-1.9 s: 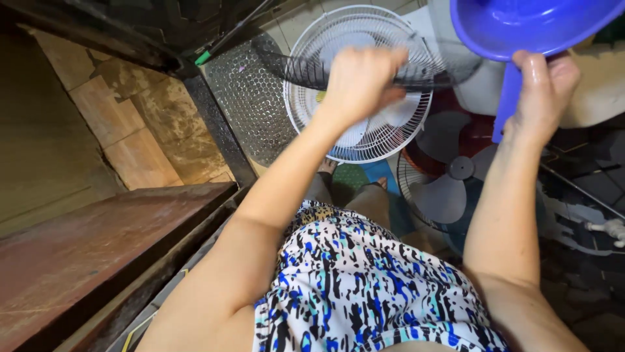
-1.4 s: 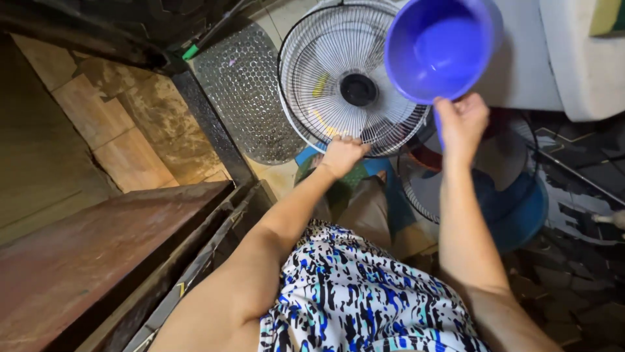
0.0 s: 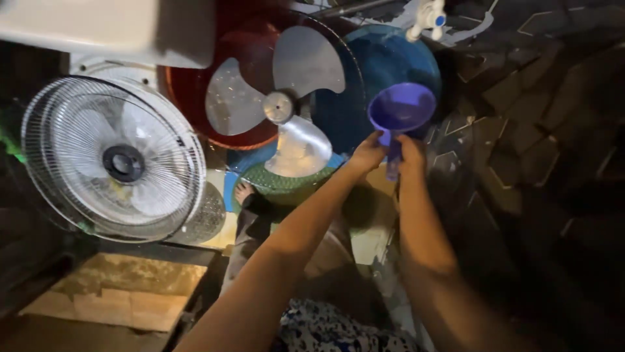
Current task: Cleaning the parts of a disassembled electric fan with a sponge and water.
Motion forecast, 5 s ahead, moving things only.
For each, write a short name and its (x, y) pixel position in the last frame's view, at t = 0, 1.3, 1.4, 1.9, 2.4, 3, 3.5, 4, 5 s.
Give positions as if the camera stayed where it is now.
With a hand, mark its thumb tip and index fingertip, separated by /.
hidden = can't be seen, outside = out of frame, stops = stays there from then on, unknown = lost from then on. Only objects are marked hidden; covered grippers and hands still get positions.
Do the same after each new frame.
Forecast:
purple plastic water dipper: (401, 110) (433, 74) (409, 74) (175, 153) (44, 196) (82, 180) (123, 197) outside outside
black wire fan grille with solid hub: (123, 162) (123, 162) (123, 162) (123, 162) (123, 162) (123, 162) (180, 171) (110, 168) (110, 144)
left hand: (389, 148)/(385, 129) (384, 110)/(371, 99) (378, 107)/(357, 96) (197, 183)/(173, 166) (84, 228)/(49, 228) (101, 219)/(76, 208) (219, 249)/(212, 227) (104, 240)/(103, 230) outside
right hand: (399, 134)/(399, 132) (399, 123)/(405, 118) (379, 129)/(385, 119) (197, 210)/(199, 195) (7, 185)/(4, 197) (115, 208)/(127, 208) (151, 221)/(158, 221) (42, 213)/(52, 200) outside

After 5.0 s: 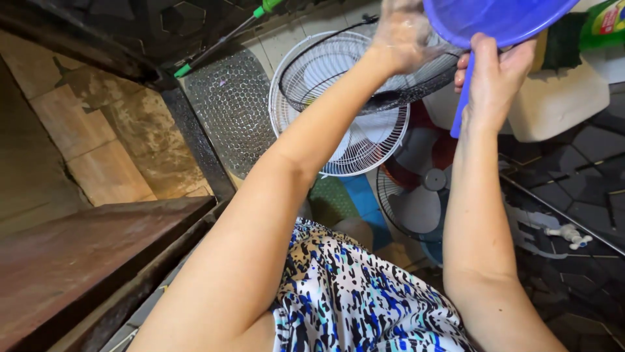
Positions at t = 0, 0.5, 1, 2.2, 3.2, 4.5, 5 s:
purple plastic water dipper: (496, 16) (510, 25) (527, 31) (462, 40) (386, 112) (373, 85) (373, 85)
black wire fan grille with solid hub: (376, 83) (342, 70) (374, 80) (349, 77) (313, 100) (346, 137) (394, 208)
left hand: (439, 41)/(430, 21) (414, 55)/(420, 20) (404, 12)/(385, 12) (421, 67)/(431, 27) (264, 58)/(250, 93) (302, 143)/(270, 113) (359, 181)/(353, 158)
right hand: (484, 34)/(502, 22) (496, 48)/(521, 31) (507, 60)/(533, 42) (506, 11)/(487, 18) (381, 128)/(371, 131) (428, 182)/(437, 174) (455, 272)/(450, 258)

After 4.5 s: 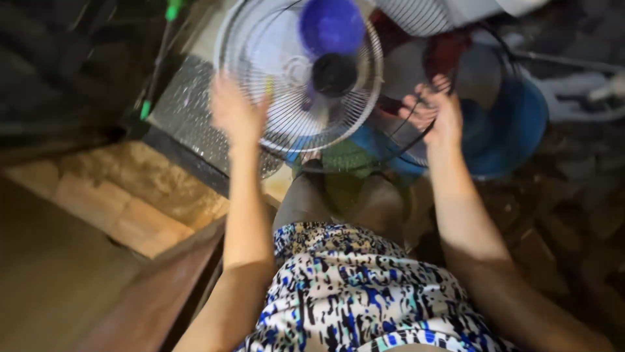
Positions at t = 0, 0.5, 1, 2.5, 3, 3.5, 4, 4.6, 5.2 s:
black wire fan grille with solid hub: (334, 74) (422, 132) (475, 105) (514, 167) (506, 140) (494, 99) (482, 76) (524, 81) (524, 81)
gray three-blade fan propeller: (430, 83) (430, 83) (430, 83) (589, 83) (538, 113) (536, 137) (509, 144) (576, 116) (510, 78)
left hand: (275, 93)/(230, 71) (357, 116)/(346, 94) (408, 118)/(393, 104) (443, 133)/(443, 127) (417, 150)/(421, 144) (435, 163)/(436, 162) (438, 168)/(439, 170) (496, 149)/(495, 148) (458, 126)/(451, 112)
right hand: (429, 92)/(438, 80) (489, 183)/(481, 170) (511, 165)/(517, 164) (554, 239)/(554, 232) (523, 223)/(530, 215) (517, 155)/(524, 154) (503, 140)/(496, 137) (605, 126)/(594, 121) (508, 138)/(516, 130)

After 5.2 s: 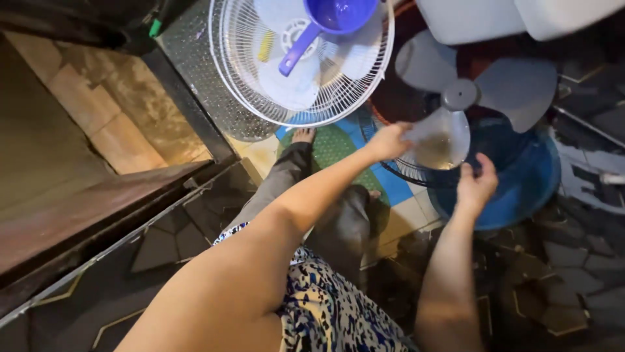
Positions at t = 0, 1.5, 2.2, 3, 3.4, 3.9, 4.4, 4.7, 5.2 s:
purple plastic water dipper: (339, 12) (339, 12) (339, 12) (339, 12) (339, 12) (339, 12) (339, 12) (339, 12) (365, 17)
gray three-blade fan propeller: (460, 95) (469, 82) stops
yellow and green sponge: hidden outside outside outside outside outside outside outside (400, 40)
left hand: (410, 143)/(407, 128) outside outside outside outside outside outside (379, 25)/outside (350, 44)/(328, 41)
right hand: (465, 163)/(475, 154) outside outside outside outside outside outside outside (396, 20)/(389, 19)

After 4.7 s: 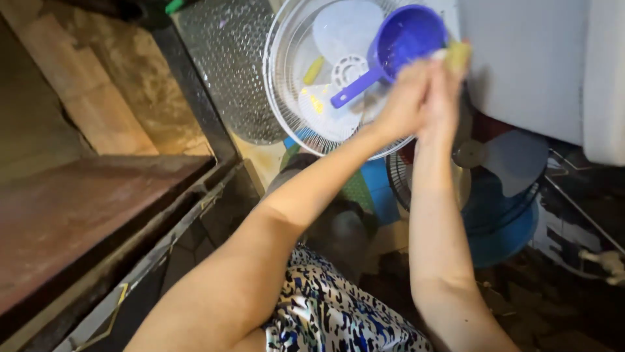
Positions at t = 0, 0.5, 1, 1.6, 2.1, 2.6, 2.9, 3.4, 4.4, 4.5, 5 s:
purple plastic water dipper: (408, 42) (406, 53) (457, 11) outside outside hidden hidden hidden outside stops
yellow and green sponge: (451, 59) (435, 96) (496, 72) outside outside (464, 53) (407, 61) (401, 47) outside outside outside
white wire fan grille: (350, 73) (350, 73) (350, 73) (350, 73) (350, 73) (350, 73) (368, 47) (379, 59) outside outside outside
left hand: (429, 88)/(434, 53) (383, 72)/(361, 59) (426, 62)/(411, 37) outside outside (426, 43)/(426, 38) (329, 65)/(324, 46) (289, 61)/(280, 50) (355, 10)/outside (360, 8)/outside outside
right hand: (441, 61)/(461, 38) (439, 78)/(431, 71) (496, 50)/(508, 35) outside outside (465, 46)/(483, 7) (401, 46)/(401, 40) (392, 45)/(410, 26) outside outside outside

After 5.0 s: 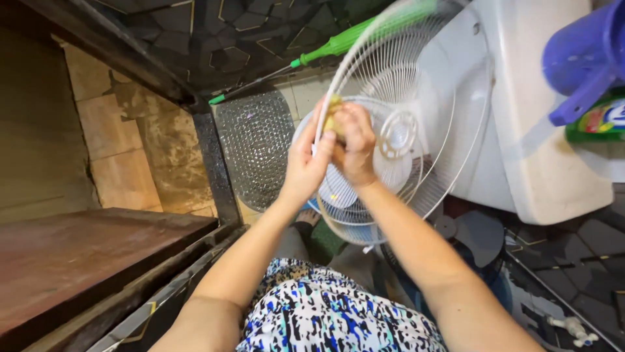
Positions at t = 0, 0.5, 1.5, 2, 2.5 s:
yellow and green sponge: (335, 117) (380, 116) (402, 76) (444, 54) (390, 106)
white wire fan grille: (398, 132) (404, 118) (423, 113) (404, 135) (404, 103)
left hand: (337, 140)/(330, 106) (333, 127)/(322, 91) (338, 154)/(331, 117) (331, 150)/(323, 113) (323, 113)/(306, 78)
right hand: (423, 61)/(435, 43) (397, 112)/(394, 93) (434, 89)/(437, 77) (432, 84)/(446, 70) (408, 118)/(412, 105)

